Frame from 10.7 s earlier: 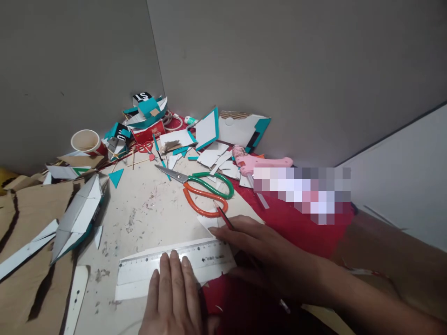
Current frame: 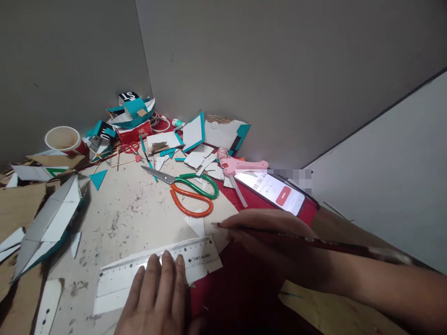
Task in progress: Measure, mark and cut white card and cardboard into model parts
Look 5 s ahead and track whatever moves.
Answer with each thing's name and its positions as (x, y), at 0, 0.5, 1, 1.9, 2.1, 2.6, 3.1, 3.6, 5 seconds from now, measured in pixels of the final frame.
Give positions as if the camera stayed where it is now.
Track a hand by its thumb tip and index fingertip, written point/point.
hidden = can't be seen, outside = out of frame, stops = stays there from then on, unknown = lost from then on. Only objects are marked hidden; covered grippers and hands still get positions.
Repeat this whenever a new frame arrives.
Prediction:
red pencil: (307, 241) (216, 273) (195, 271) (217, 245) (192, 241) (184, 207) (188, 214) (185, 233) (191, 250)
clear plastic ruler: hidden (161, 274) (172, 292) (168, 297) (168, 297) (168, 297) (177, 305) (177, 300) (169, 251)
white card strip: hidden (155, 285) (149, 281) (120, 229) (103, 246) (137, 234) (153, 248) (153, 261) (146, 266)
right hand: (233, 233)/(220, 231) (195, 274)/(182, 249) (188, 285)/(170, 261) (153, 234)/(158, 222) (131, 244)/(142, 232) (142, 212)/(150, 211) (156, 231)/(160, 233) (156, 241)/(154, 249) (151, 257)/(142, 246)

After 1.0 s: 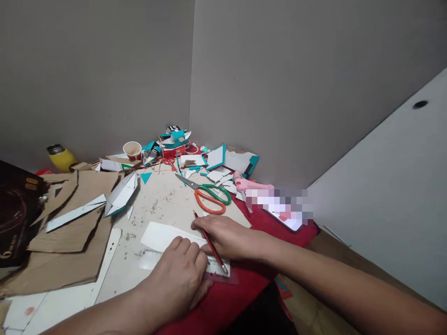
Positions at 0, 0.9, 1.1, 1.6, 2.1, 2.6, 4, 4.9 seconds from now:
red pencil: (210, 243) (230, 211) (215, 206) (211, 193) (212, 199) (208, 214) (211, 222) (224, 195)
clear plastic ruler: (187, 268) (183, 270) (183, 270) (183, 270) (190, 277) (190, 274) (190, 235) (201, 206)
white card strip: (178, 241) (179, 189) (171, 195) (182, 200) (188, 212) (185, 225) (180, 227) (185, 232)
left hand: (210, 277)/(203, 265) (187, 218)/(186, 221) (172, 201)/(168, 213) (184, 221)/(173, 233) (178, 279)/(191, 267) (177, 271)/(189, 272) unknown
right hand: (204, 251)/(193, 233) (195, 196)/(195, 197) (185, 197)/(185, 200) (186, 189)/(188, 193) (192, 203)/(193, 207) (188, 213)/(185, 219) (184, 221)/(177, 216) (203, 185)/(197, 172)

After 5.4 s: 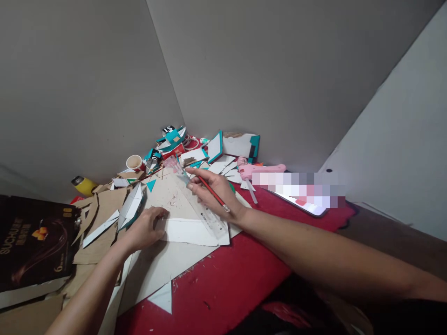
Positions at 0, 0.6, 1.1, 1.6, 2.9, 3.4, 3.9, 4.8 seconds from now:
red pencil: (211, 192) (223, 179) (212, 186) (213, 188) (216, 190) (219, 192) (219, 193) (216, 195)
clear plastic ruler: (196, 198) (205, 192) (195, 197) (193, 196) (192, 194) (192, 195) (192, 192) (189, 196)
white card strip: (192, 232) (163, 224) (165, 237) (173, 236) (186, 236) (193, 238) stops
white and teal card boat hull: (131, 206) (131, 206) (131, 206) (131, 206) (131, 206) (135, 209) (144, 218) (105, 199)
left hand: (159, 231)/(167, 216) (147, 242)/(139, 250) (168, 246)/(173, 253) (141, 217)/(146, 209) (151, 224)/(155, 226) (128, 210)/(125, 208) (134, 215)/(135, 220) (98, 191)/(96, 192)
right hand: (190, 185)/(184, 173) (198, 170)/(196, 156) (190, 181)/(186, 169) (190, 183)/(184, 173) (193, 180)/(186, 172) (193, 183)/(185, 173) stops

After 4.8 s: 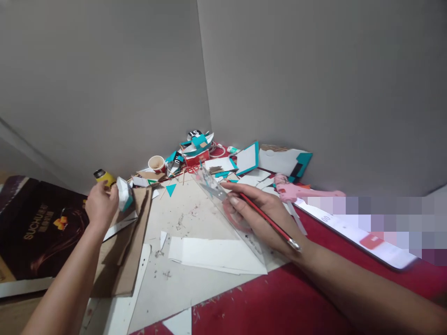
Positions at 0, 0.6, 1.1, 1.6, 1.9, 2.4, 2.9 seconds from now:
red pencil: (265, 217) (237, 235) (245, 205) (248, 201) (266, 244) (281, 268) (284, 269)
clear plastic ruler: (233, 212) (219, 237) (221, 252) (220, 253) (218, 253) stops
orange and green scissors: (233, 206) (233, 206) (227, 205) (224, 196) (225, 187) stops
left hand: (120, 186)/(117, 186) (180, 236)/(179, 237) (180, 234)/(179, 239) (181, 244)/(177, 241) (182, 247)/(177, 246) (182, 244)/(178, 248) (182, 242)/(182, 246)
right hand: (232, 197)/(220, 186) (215, 230)/(201, 226) (240, 210)/(232, 198) (246, 200)/(236, 197) (238, 235)/(228, 214) (264, 261)/(243, 252) (271, 257)/(240, 250)

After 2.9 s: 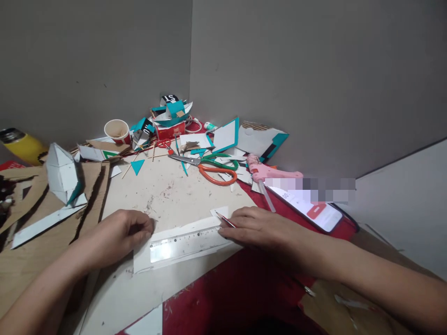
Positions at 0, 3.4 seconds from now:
red pencil: (262, 250) (231, 219)
left hand: (149, 234)/(148, 238) (195, 273)/(195, 249)
right hand: (247, 239)/(217, 236) (224, 240)/(209, 215)

